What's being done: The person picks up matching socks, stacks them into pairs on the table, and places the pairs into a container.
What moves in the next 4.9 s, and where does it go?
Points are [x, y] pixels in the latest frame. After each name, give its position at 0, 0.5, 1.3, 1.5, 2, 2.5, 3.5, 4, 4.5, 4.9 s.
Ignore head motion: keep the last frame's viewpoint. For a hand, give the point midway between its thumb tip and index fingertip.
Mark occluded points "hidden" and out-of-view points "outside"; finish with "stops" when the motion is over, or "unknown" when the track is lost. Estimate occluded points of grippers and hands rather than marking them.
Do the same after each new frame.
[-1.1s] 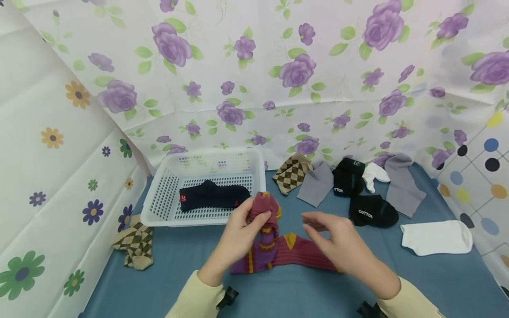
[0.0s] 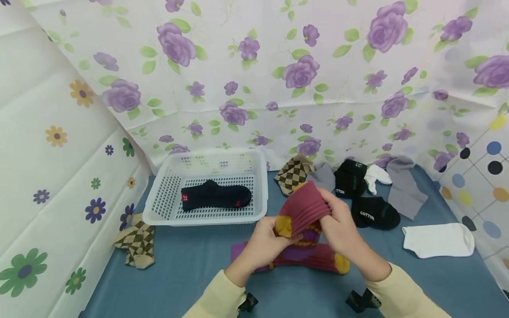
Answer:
maroon sock with purple and yellow stripes: [306, 212] [311, 202] [305, 200] [301, 201] [290, 207] [295, 239] [289, 250] stops
left hand: [297, 230] [279, 219] [255, 219] [248, 218] [231, 213] [234, 229] [232, 251] [235, 250] [238, 249] [244, 258]
right hand: [307, 198] [325, 179] [348, 175] [349, 178] [346, 199] [346, 232] [334, 252] [334, 257] [330, 254] [325, 260]

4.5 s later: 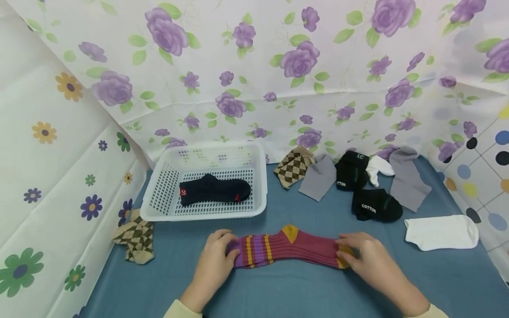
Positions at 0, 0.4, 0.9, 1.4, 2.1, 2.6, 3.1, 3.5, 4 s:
maroon sock with purple and yellow stripes: [289, 245] [289, 245] [289, 245] [289, 245] [290, 246] [291, 248] [288, 238] [283, 223] [269, 209]
maroon sock with purple and yellow stripes: [289, 256] [289, 256] [288, 251] [289, 250] [289, 251] [291, 255] [289, 248] [285, 233] [267, 218]
left hand: [237, 244] [243, 252] [243, 253] [241, 244] [241, 249] [244, 249] [237, 232] [227, 222] [212, 208]
right hand: [330, 247] [326, 253] [327, 252] [328, 248] [328, 249] [329, 254] [334, 242] [334, 223] [319, 207]

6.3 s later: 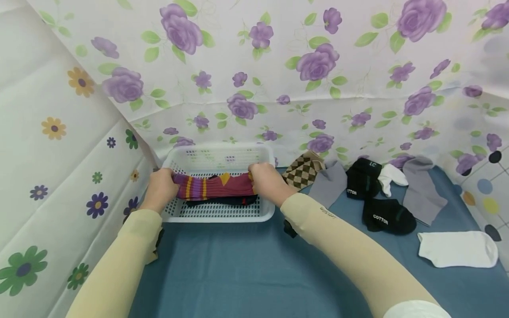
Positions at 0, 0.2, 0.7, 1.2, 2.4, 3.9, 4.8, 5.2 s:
black ankle sock with white lettering: [388, 216] [388, 216] [388, 216] [388, 216] [388, 216] [374, 221] [309, 240] [303, 244]
left hand: [176, 181] [176, 181] [176, 180] [182, 186] [255, 220] [266, 245] [298, 236] [293, 233]
right hand: [248, 181] [248, 181] [250, 180] [251, 187] [313, 199] [363, 225] [304, 233] [293, 243]

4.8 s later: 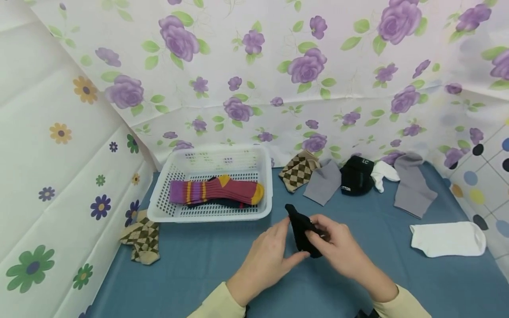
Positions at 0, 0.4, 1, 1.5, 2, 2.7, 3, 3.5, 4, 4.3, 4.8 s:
black ankle sock with white lettering: [304, 231] [298, 236] [302, 222] [304, 227] [302, 233] [305, 245] [305, 246] [305, 247] stops
left hand: [295, 231] [290, 228] [278, 221] [273, 220] [268, 224] [265, 234] [265, 237] [265, 237] [265, 239] stops
right hand: [300, 227] [289, 237] [309, 221] [321, 218] [325, 223] [328, 238] [330, 241] stops

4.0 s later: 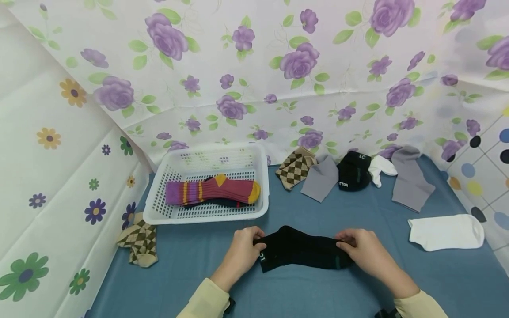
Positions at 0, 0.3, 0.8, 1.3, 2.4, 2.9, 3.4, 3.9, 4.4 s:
black ankle sock with white lettering: [354, 170] [354, 170] [354, 170] [354, 170] [352, 165] [352, 166] [350, 154] [326, 175] [296, 207]
left hand: [263, 238] [263, 238] [264, 240] [268, 252] [264, 245] [263, 239] [263, 236] [269, 228] [286, 217]
right hand: [330, 239] [331, 238] [331, 238] [326, 251] [337, 176] [348, 176] [359, 154] [334, 171] [299, 201]

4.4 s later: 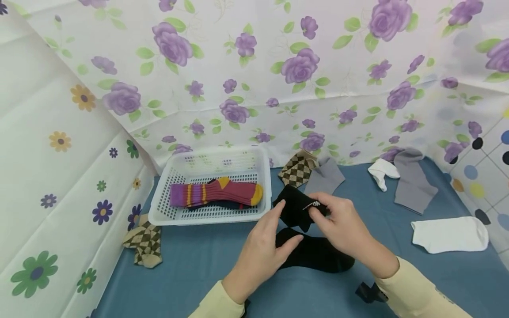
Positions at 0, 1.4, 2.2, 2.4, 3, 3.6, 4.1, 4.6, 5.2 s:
black ankle sock with white lettering: [297, 208] [297, 211] [297, 214] [299, 217] [302, 219] [304, 244] [304, 248] stops
left hand: [288, 218] [272, 211] [260, 212] [265, 216] [261, 217] [266, 235] [266, 239] stops
right hand: [301, 202] [311, 197] [322, 196] [324, 196] [334, 203] [330, 231] [327, 240] [330, 241] [332, 241]

